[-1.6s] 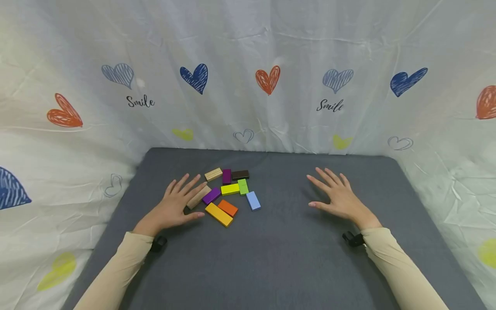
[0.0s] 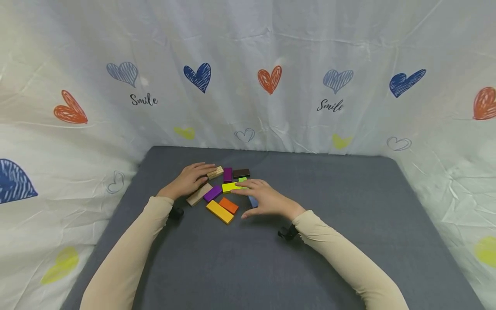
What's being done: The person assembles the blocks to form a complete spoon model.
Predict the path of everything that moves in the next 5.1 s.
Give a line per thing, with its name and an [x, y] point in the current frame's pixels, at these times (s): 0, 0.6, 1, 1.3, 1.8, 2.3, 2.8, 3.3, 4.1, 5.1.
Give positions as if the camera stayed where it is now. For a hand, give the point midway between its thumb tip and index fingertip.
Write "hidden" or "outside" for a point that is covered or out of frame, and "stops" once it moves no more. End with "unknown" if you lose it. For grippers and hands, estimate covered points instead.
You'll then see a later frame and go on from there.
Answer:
long golden-yellow block: [220, 212] [220, 212] [220, 212] [220, 212] [219, 213] [220, 214] [220, 215] [229, 212] [283, 208] [308, 208]
right hand: [234, 205] [220, 215] [218, 214] [215, 214] [214, 216] [215, 215] [215, 215] [225, 212] [279, 209] [304, 209]

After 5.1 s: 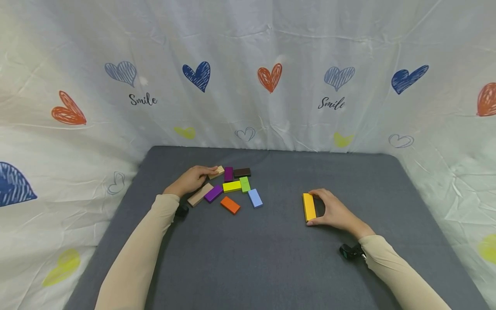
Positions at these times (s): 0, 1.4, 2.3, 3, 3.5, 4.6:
short striped wooden block: [217, 172] [217, 172] [217, 172] [215, 170] [215, 169] [240, 164]
left hand: [210, 175] [210, 175] [211, 176] [211, 171] [213, 171] [237, 166]
right hand: [305, 208] [306, 209] [308, 218] [308, 218] unknown

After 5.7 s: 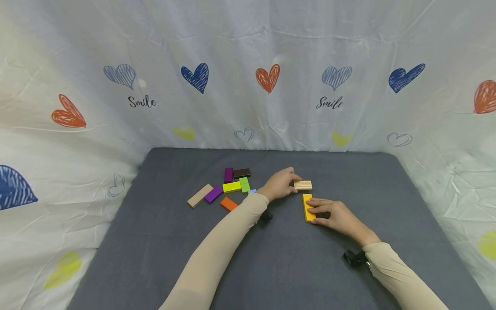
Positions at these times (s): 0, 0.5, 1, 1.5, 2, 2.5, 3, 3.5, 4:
left hand: [298, 186] [301, 190] [301, 191] [300, 190] [270, 177] [202, 187] [193, 201] stops

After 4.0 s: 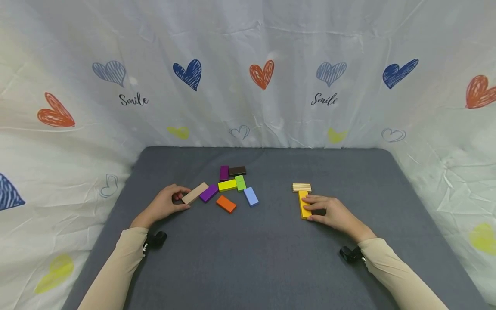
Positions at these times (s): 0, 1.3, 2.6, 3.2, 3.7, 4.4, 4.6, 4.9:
long plain wooden block: [195, 193] [234, 171] [301, 176] stops
left hand: [188, 200] [224, 175] [292, 176] [292, 179] [291, 180] [293, 180] [292, 179] [286, 175]

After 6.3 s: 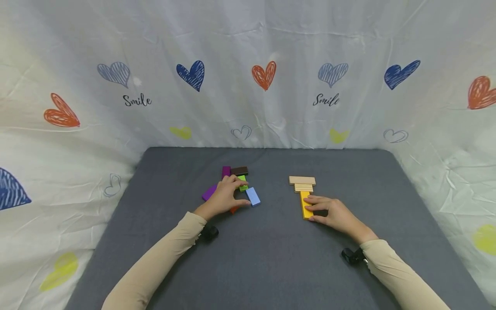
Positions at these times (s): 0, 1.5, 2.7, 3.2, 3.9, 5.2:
light blue block: [253, 196] [253, 196] [303, 228] [311, 231] stops
left hand: [247, 195] [251, 197] [300, 229] [308, 232] [308, 231] [240, 184]
right hand: [305, 214] [304, 204] stops

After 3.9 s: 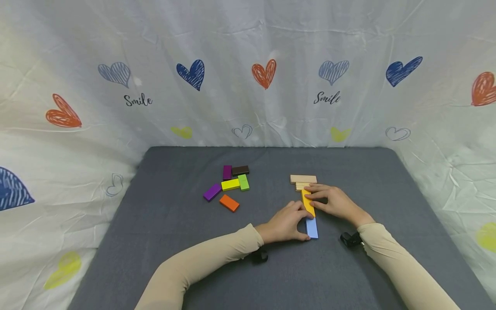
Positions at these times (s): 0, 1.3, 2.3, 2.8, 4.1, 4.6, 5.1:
lime green block: [243, 182] [243, 182] [244, 181] [249, 182] [311, 252] stops
left hand: [309, 230] [241, 183] [239, 183] [246, 184] [307, 255] [309, 254] [313, 255]

